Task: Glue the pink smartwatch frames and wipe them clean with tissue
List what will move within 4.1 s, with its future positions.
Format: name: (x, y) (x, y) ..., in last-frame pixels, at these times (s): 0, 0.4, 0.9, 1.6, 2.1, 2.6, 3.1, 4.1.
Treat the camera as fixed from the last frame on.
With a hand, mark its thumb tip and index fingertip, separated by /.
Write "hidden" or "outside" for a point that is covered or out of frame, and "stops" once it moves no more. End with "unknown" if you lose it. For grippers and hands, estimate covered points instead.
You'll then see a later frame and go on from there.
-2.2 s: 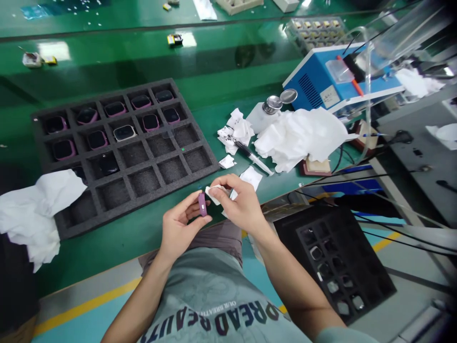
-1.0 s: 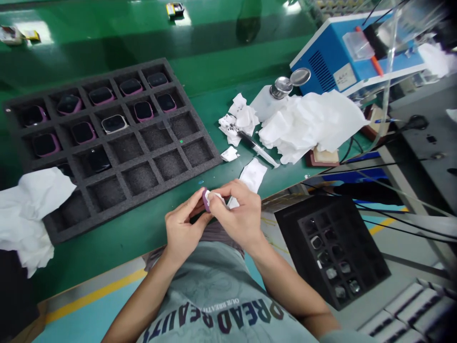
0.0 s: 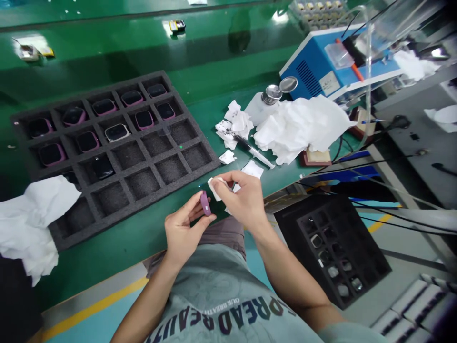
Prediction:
small folded white tissue: (215, 189) (212, 197) (219, 194) (213, 213) (214, 213) (215, 215) (218, 207) (213, 199)
left hand: (216, 217)/(203, 192) (213, 215)/(203, 192) (215, 215)/(202, 188) (212, 217)/(204, 196) (212, 218)/(205, 197) (209, 217)/(204, 196) (209, 217)/(212, 200) (210, 216)/(204, 196)
right hand: (216, 182)/(214, 188) (209, 196)/(206, 201) (216, 185)/(213, 189) (214, 204)/(211, 208) (213, 202)/(211, 208) (215, 210)/(212, 211) (214, 200)/(213, 205) (208, 193)/(208, 199)

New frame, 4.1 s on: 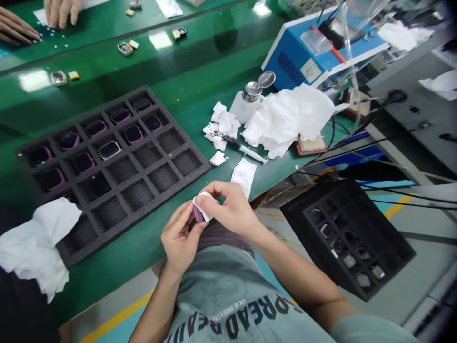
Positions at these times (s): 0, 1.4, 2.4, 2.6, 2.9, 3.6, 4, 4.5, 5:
small folded white tissue: (204, 204) (216, 206) (212, 201) (212, 202) (213, 205) (223, 204) (210, 205) (207, 224) (211, 191)
left hand: (205, 220)/(195, 202) (208, 227)/(187, 195) (212, 227)/(199, 198) (211, 228)/(199, 199) (207, 224)/(195, 200) (207, 227)/(197, 207) (206, 225)/(194, 207) (201, 222)/(191, 208) (198, 223)/(190, 203)
right hand: (198, 199)/(200, 204) (210, 203)/(209, 207) (207, 195)/(207, 199) (207, 197)/(209, 200) (207, 204)/(208, 206) (219, 199)/(219, 203) (207, 198)/(207, 203) (204, 216)/(204, 221) (209, 186)/(208, 190)

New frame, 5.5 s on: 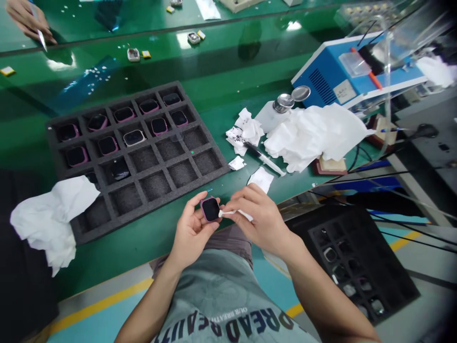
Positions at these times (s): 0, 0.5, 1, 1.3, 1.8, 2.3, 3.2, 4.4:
small folded white tissue: (230, 213) (212, 206) (242, 206) (225, 212) (245, 206) (209, 202) (235, 217) (226, 222)
left hand: (220, 222)/(207, 193) (221, 223)/(211, 201) (222, 220)/(209, 201) (224, 223)/(212, 202) (225, 225)/(214, 204) (226, 226)/(216, 205) (221, 223)/(210, 202) (223, 224)/(212, 201)
right hand: (226, 209)/(222, 215) (208, 201)/(206, 205) (238, 197)/(237, 203) (222, 205)/(220, 211) (235, 194)/(235, 198) (210, 195)/(209, 200) (233, 211)/(231, 216) (222, 211)/(221, 216)

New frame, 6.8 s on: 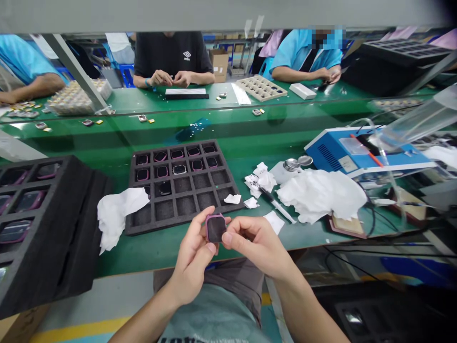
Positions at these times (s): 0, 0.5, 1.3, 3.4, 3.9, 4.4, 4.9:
pink smartwatch: (216, 229) (214, 229) (233, 234) hidden hidden hidden hidden
black smartwatch: (164, 188) (164, 188) (164, 188) (164, 188) (165, 189) (203, 213) (203, 216)
left hand: (215, 240)/(213, 209) (213, 233)/(212, 208) (240, 252)/(233, 213) (167, 189)/(164, 177) (164, 193)/(164, 185) (205, 224)/(199, 195) (202, 224)/(199, 205)
right hand: (220, 235)/(230, 249) (220, 232)/(229, 246) (240, 222)/(231, 236) (310, 232)/(330, 226) (218, 227)/(215, 221) (205, 208)/(198, 205) (207, 204)/(206, 210)

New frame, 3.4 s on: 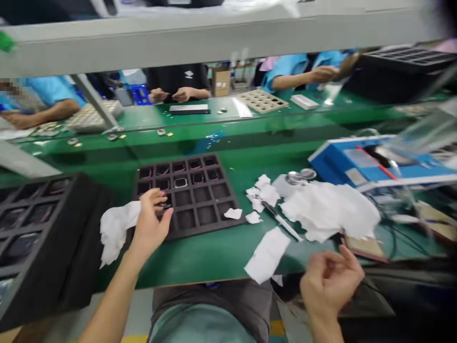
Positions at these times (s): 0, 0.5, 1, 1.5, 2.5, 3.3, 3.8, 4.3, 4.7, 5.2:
black smartwatch: (166, 201) (165, 203) (197, 229) (198, 231) (210, 226) (211, 228) stops
black glue syringe with white plunger: (281, 220) (281, 220) (281, 220) (281, 220) (282, 216) (269, 192) (283, 190) (302, 191) (295, 192) (289, 193)
clear protective film with green tab: hidden hidden hidden (196, 229) (213, 197) stops
left hand: (167, 204)/(164, 193) (166, 207)/(166, 199) (203, 243)/(198, 211) (201, 241)/(199, 221) (217, 234)/(207, 216) stops
right hand: (318, 255)/(342, 249) (216, 245)/(215, 238) (203, 225)/(195, 223) (204, 221)/(204, 227) (293, 230)/(290, 228) (268, 191)/(257, 192) (286, 188)/(281, 184) (316, 185)/(312, 182) (302, 186)/(298, 184) (287, 191)/(285, 188)

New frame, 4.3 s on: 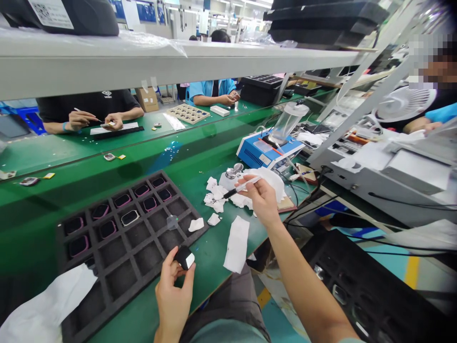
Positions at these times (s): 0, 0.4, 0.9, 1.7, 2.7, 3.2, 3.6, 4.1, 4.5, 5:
black smartwatch: (185, 257) (185, 257) (183, 259) (193, 239) (195, 236) stops
black glue syringe with white plunger: (241, 188) (237, 190) (233, 192) (208, 194) (209, 198) (209, 198) (208, 199) stops
left hand: (192, 263)/(177, 249) (192, 263)/(177, 249) (190, 264)/(174, 250) (200, 245)/(187, 229) stops
right hand: (246, 181)/(244, 178) (239, 185)/(237, 182) (231, 192)/(230, 190) (242, 167)/(215, 191) (230, 171)/(229, 196) (230, 171)/(229, 196) (228, 172)/(228, 196) stops

